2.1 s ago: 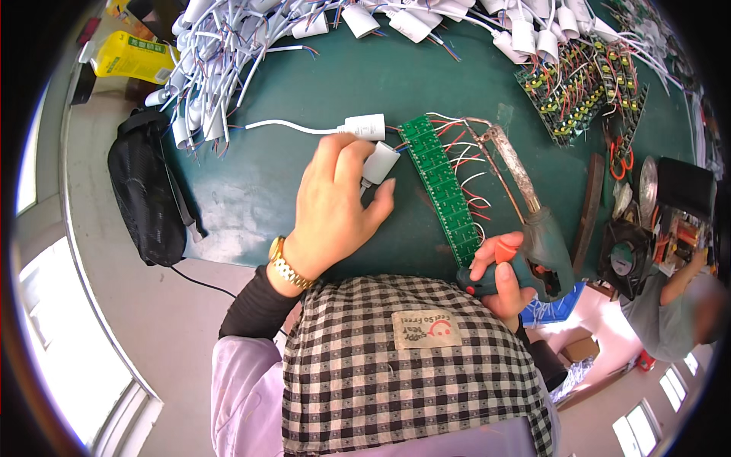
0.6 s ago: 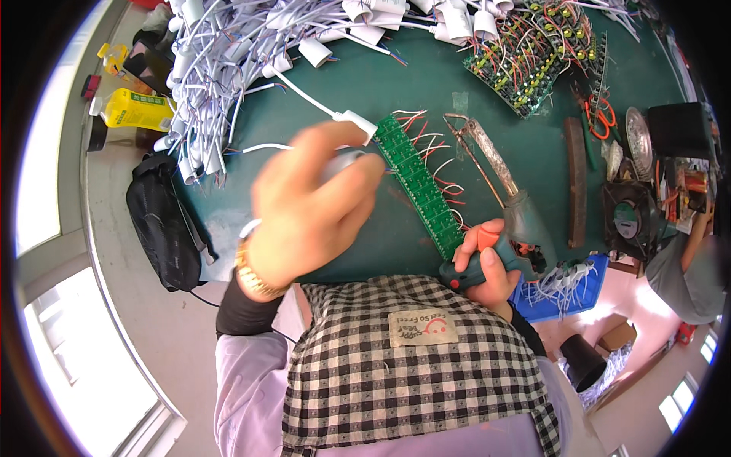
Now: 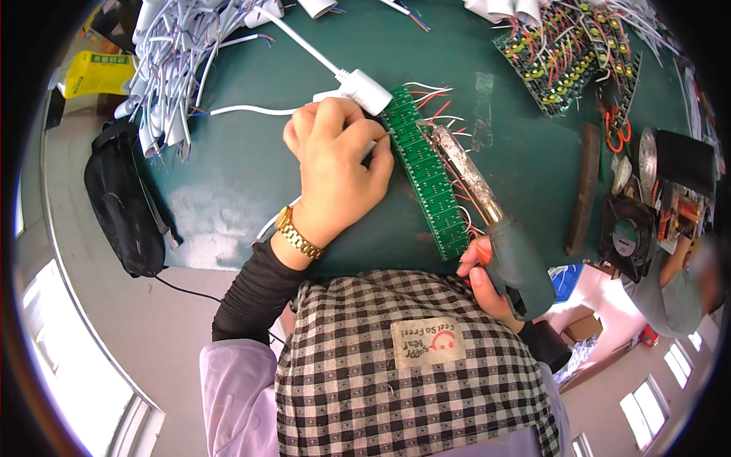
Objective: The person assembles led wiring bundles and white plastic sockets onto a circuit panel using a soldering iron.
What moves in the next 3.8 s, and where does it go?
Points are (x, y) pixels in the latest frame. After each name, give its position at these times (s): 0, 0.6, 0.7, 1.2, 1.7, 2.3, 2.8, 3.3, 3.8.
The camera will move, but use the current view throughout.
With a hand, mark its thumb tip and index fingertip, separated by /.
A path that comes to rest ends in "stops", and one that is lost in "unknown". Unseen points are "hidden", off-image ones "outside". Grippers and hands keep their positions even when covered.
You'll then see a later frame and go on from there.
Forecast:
soldering gun: (509, 246) (505, 231) (504, 229) (501, 225) (504, 227) (524, 232) stops
right hand: (469, 268)/(469, 250) (469, 266)/(469, 255) (467, 265)/(468, 254) (466, 260)/(467, 248) (467, 261)/(468, 251) (482, 264)/(487, 237) (483, 266)/(484, 244) stops

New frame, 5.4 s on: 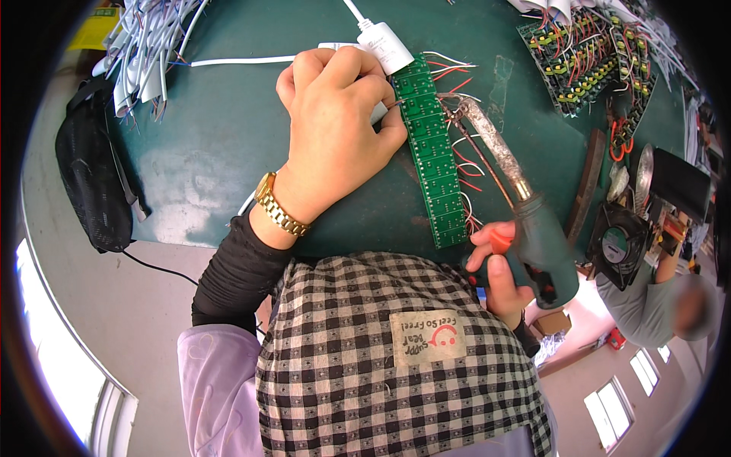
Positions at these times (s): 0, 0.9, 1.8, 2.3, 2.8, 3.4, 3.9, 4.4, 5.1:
soldering gun: (538, 223) (572, 223) (554, 222) (510, 227) (502, 221) (565, 223) (552, 215) (561, 222) (525, 228)
white socket with cable: (377, 112) (374, 114) (377, 115) (373, 117) (378, 113) (385, 111) (384, 113) (377, 116) (366, 89)
left hand: (385, 108)/(387, 102) (380, 109)/(384, 104) (386, 109)/(390, 99) (383, 113)/(388, 108) (383, 111)/(388, 106) (387, 110)/(389, 107) (389, 112)/(391, 109) (385, 119)/(379, 112) outside
right hand: (494, 262)/(500, 223) (547, 290)/(527, 217) (527, 289)/(510, 220) (477, 283)/(469, 267) (467, 275)/(465, 262) (544, 291)/(522, 219) (522, 271)/(507, 207) (526, 265)/(517, 204) (495, 263)/(497, 220)

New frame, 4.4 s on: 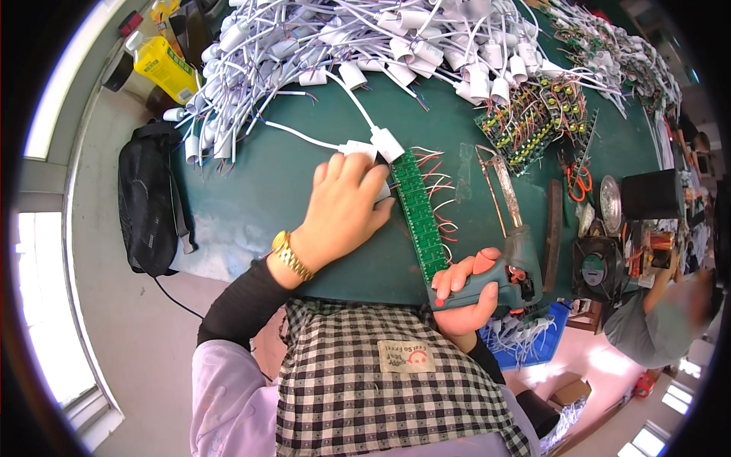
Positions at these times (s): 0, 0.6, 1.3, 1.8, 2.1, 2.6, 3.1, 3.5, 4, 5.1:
soldering gun: (520, 249) (496, 264) (502, 289) (507, 293) (501, 291) (523, 297) (523, 299) (524, 292) (523, 299) (514, 299)
white socket with cable: (382, 192) (374, 176) (374, 176) (374, 176) (374, 176) (374, 176) (374, 176) (374, 176) (374, 176) hidden
white socket with cable: hidden hidden hidden (355, 76) (343, 208) (353, 279) (335, 287) (363, 231) (372, 228) (388, 204)
left hand: (387, 195)/(382, 189) (409, 98)/(406, 94) (365, 61)/(364, 60) (275, 44)/(294, 47) (262, 223)/(287, 218) (363, 251)/(380, 225) (338, 296)/(358, 273) (360, 250)/(382, 239) (371, 236)/(385, 232) (390, 199)/(395, 196)
right hand: (498, 287)/(485, 246) (476, 294)/(474, 264) (476, 306)/(481, 281) (480, 309)/(486, 283) (474, 313)/(478, 285) (490, 320)/(494, 290) (494, 324)/(497, 289) (495, 320)/(496, 286) (492, 325)/(495, 292) (477, 333)/(485, 291)

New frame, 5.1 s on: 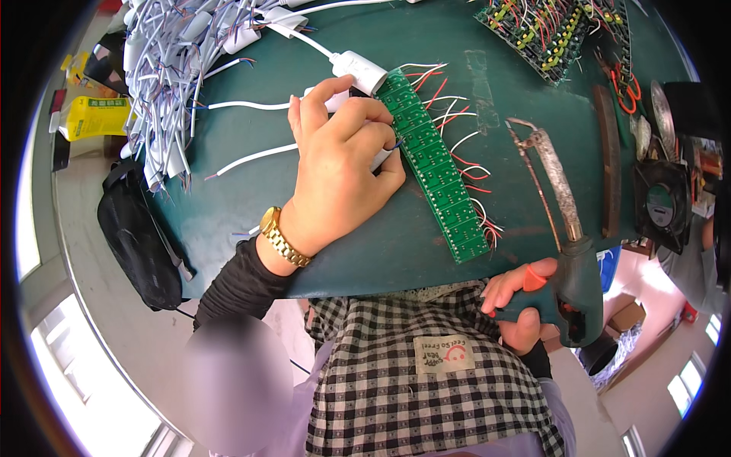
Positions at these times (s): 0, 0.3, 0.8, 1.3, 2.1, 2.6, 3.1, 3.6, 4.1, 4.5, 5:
soldering gun: (578, 265) (521, 256) (514, 247) (524, 248) (534, 261) (519, 249) (524, 263) (528, 261) (596, 252) (606, 220) (604, 225)
white socket with cable: (380, 158) (377, 157) (387, 153) (389, 150) (389, 153) (388, 152) (388, 152) (387, 151) (387, 153) (377, 151) (364, 148)
left hand: (382, 149)/(386, 145) (381, 149)/(383, 142) (384, 147)/(388, 140) (387, 144)/(389, 139) (389, 142)/(389, 139) (385, 145)/(391, 139) (391, 142)/(395, 135) (391, 142)/(393, 138) (395, 144)/(393, 142) (394, 153)/(395, 137) (415, 45)/(415, 21)
right hand: (530, 320)/(537, 253) (476, 311)/(478, 288) (466, 303)/(467, 290) (480, 299)/(481, 279) (490, 318)/(499, 256) (479, 313)/(483, 264) (477, 309)/(476, 285) (479, 320)/(490, 259) (553, 297)/(556, 242) (578, 260)/(569, 217) (563, 260)/(569, 218)

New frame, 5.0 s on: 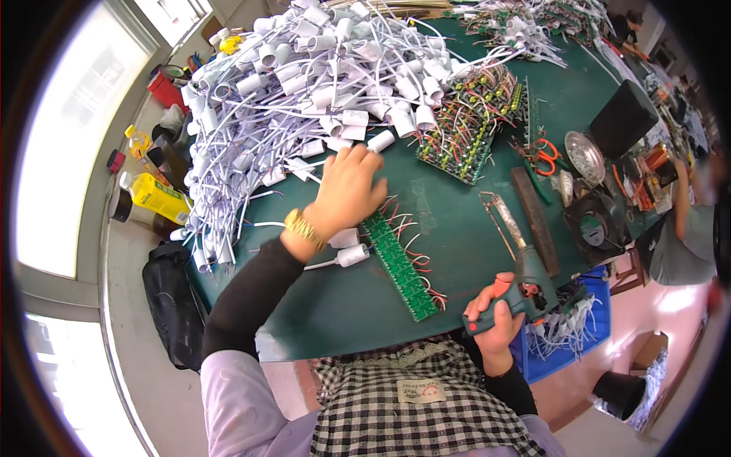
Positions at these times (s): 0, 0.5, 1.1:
white socket with cable: (380, 141) (321, 111) (370, 254)
left hand: (380, 185)/(378, 168) (329, 116)/(324, 96) (376, 274)/(382, 265)

